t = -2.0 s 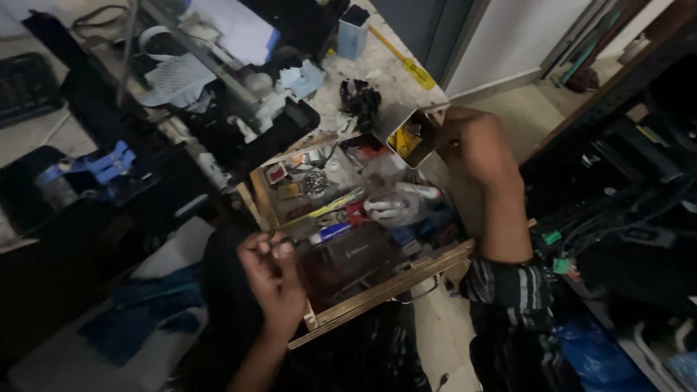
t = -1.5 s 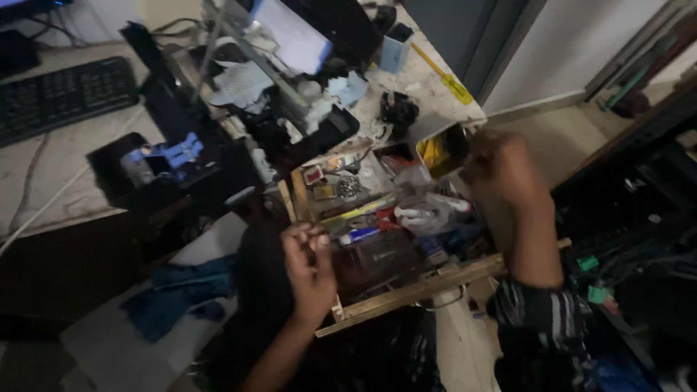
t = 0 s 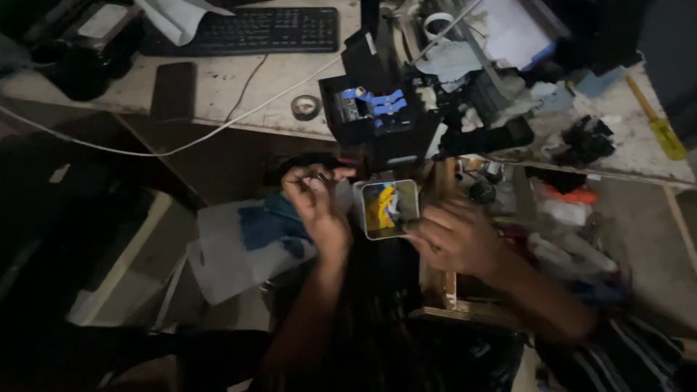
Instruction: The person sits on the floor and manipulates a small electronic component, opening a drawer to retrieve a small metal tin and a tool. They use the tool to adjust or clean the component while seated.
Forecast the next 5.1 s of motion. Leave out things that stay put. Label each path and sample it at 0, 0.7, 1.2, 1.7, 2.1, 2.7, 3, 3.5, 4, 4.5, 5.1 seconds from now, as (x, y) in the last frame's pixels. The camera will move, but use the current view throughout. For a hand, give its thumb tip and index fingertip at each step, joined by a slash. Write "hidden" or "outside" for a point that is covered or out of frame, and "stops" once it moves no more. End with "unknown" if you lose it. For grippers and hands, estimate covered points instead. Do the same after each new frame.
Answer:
small square metal tin: (388, 207) (387, 208) (390, 215) (388, 213) (400, 221) (406, 232) (417, 237) (442, 238) (448, 236) (450, 240) (452, 243)
small black component: (320, 177) (348, 182) (354, 179) (348, 176) (374, 178) (391, 182) (400, 184) (426, 180) (437, 184) hidden hidden
yellow packet: (382, 206) (383, 204) (386, 209) (389, 207) (397, 224) (408, 233) (454, 243) (442, 258) (450, 242) (468, 240) (451, 252)
left hand: (314, 177)/(307, 169) (343, 182)/(336, 176) (349, 180)/(346, 174) (342, 174)/(338, 165) (369, 173)/(368, 164) (390, 178)/(391, 167) (399, 177)/(397, 168) (426, 180)/(425, 170) (436, 183)/(438, 173) stops
right hand: (410, 238)/(417, 232) (403, 238)/(406, 229) (405, 240)/(413, 241) (406, 247)/(398, 236) (396, 273)/(404, 240) (415, 302)/(431, 262) (453, 320)/(444, 263) (437, 306)/(431, 270) (452, 268)/(451, 252) (479, 266)/(476, 242) (468, 274)/(463, 258)

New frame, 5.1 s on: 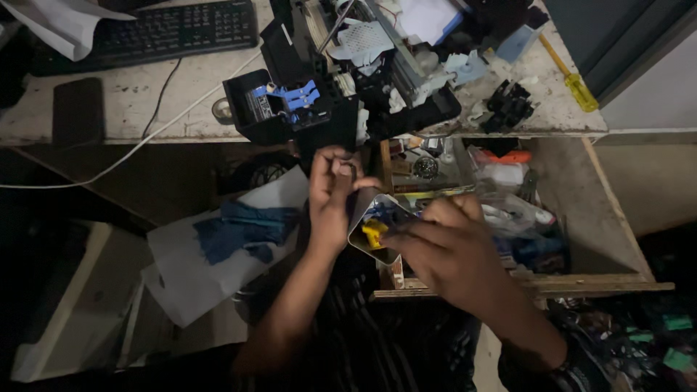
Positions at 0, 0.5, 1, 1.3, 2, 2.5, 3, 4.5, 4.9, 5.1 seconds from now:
small square metal tin: (377, 223) (381, 223) (380, 239) (389, 240) (420, 246) (416, 247) (448, 215) (562, 157) (576, 154) (601, 160)
yellow packet: (375, 233) (392, 217) (380, 230) (386, 238) (415, 259) hidden hidden hidden hidden hidden
left hand: (347, 164)/(349, 154) (350, 164)/(351, 154) (372, 161)/(378, 147) (388, 159)/(395, 143) (433, 170)/(445, 154) (433, 168)/(442, 155) (439, 158)/(447, 142) (452, 178)/(463, 163) (453, 183)/(461, 165) (450, 178)/(461, 164)
right hand: (396, 251)/(387, 237) (406, 247)/(393, 229) (401, 248)/(388, 240) (416, 250)/(401, 238) (450, 255)/(429, 244) (422, 288)/(403, 254) (394, 295)/(410, 253) (564, 172)/(560, 162) (581, 150)/(568, 141) (551, 170)/(556, 158)

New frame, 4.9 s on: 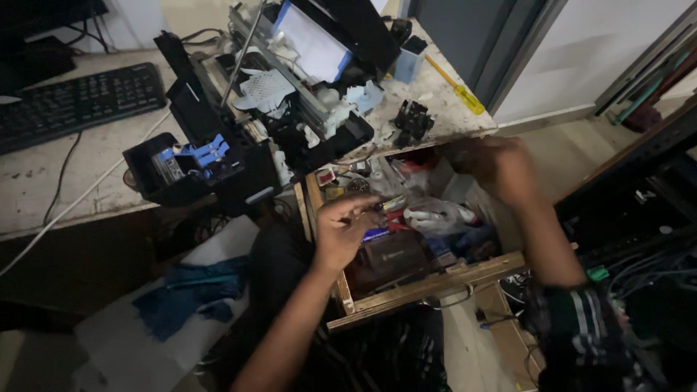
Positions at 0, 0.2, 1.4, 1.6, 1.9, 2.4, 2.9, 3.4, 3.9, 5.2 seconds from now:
small metal blade: hidden hidden (403, 267) (395, 267) (396, 268) (393, 268) (391, 263) (388, 258) stops
left hand: (376, 215)/(378, 199) (370, 212)/(376, 198) (387, 267)/(371, 248) (386, 265)/(374, 246) (384, 263)/(371, 250) (381, 264)/(372, 250) (380, 261)/(372, 247) (378, 253)/(368, 241) stops
right hand: (472, 165)/(459, 160) (451, 188)/(450, 177) (412, 273)/(420, 273) (400, 267)/(409, 265) (404, 274)/(413, 267) (398, 269)/(406, 263) (390, 271)/(403, 258) (392, 263)/(402, 248) (388, 257)/(397, 249) (393, 246)/(395, 241)

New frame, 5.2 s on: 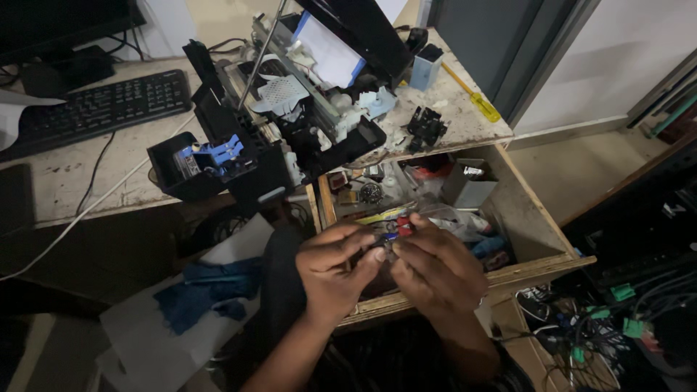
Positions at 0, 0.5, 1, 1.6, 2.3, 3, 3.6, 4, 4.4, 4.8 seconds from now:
small black component: (380, 242) (380, 240) (379, 239) (379, 242) (379, 244) (373, 241) (373, 239) (375, 253) (382, 267) (384, 278)
small metal blade: (390, 254) (390, 252) (391, 252) (387, 258) (383, 260) (379, 253) (393, 250) (392, 250) (393, 261) (396, 270)
left hand: (381, 250)/(375, 235) (378, 248)/(376, 233) (376, 247)/(378, 232) (373, 247)/(378, 236) (373, 249)/(379, 237) (367, 245)/(374, 235) (365, 242)/(375, 237) (374, 255)/(378, 242) (380, 269)/(383, 255) (381, 277)/(385, 262)
right hand: (397, 242)/(399, 238) (399, 238)/(399, 239) (399, 243)/(402, 241) (391, 253)/(399, 250) (385, 264)/(393, 254) (384, 253)/(392, 244) (402, 242)/(405, 232) (403, 252)/(405, 240) (403, 256)/(402, 249) (405, 258)/(404, 256)

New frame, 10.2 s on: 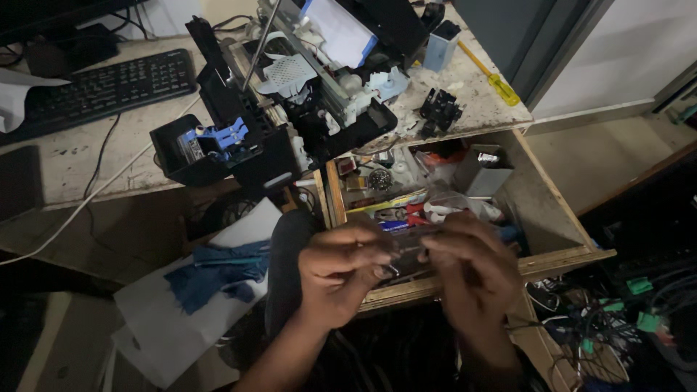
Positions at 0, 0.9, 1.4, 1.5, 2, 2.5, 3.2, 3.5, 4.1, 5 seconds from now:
small metal blade: (413, 246) (402, 263) (403, 263) (404, 262) (400, 263) (402, 267) stops
left hand: (389, 266)/(393, 260) (387, 266)/(392, 263) (388, 270)/(392, 262) (388, 270)/(391, 263) (389, 270)/(393, 263) (390, 264)/(394, 257) (386, 258)/(392, 247) (390, 260)/(395, 247) stops
right hand: (433, 243)/(429, 235) (419, 260)/(416, 255) (415, 259)/(411, 255) (415, 259)/(413, 258) (415, 266)/(409, 257) (410, 265)/(406, 259) (416, 259)/(411, 246) stops

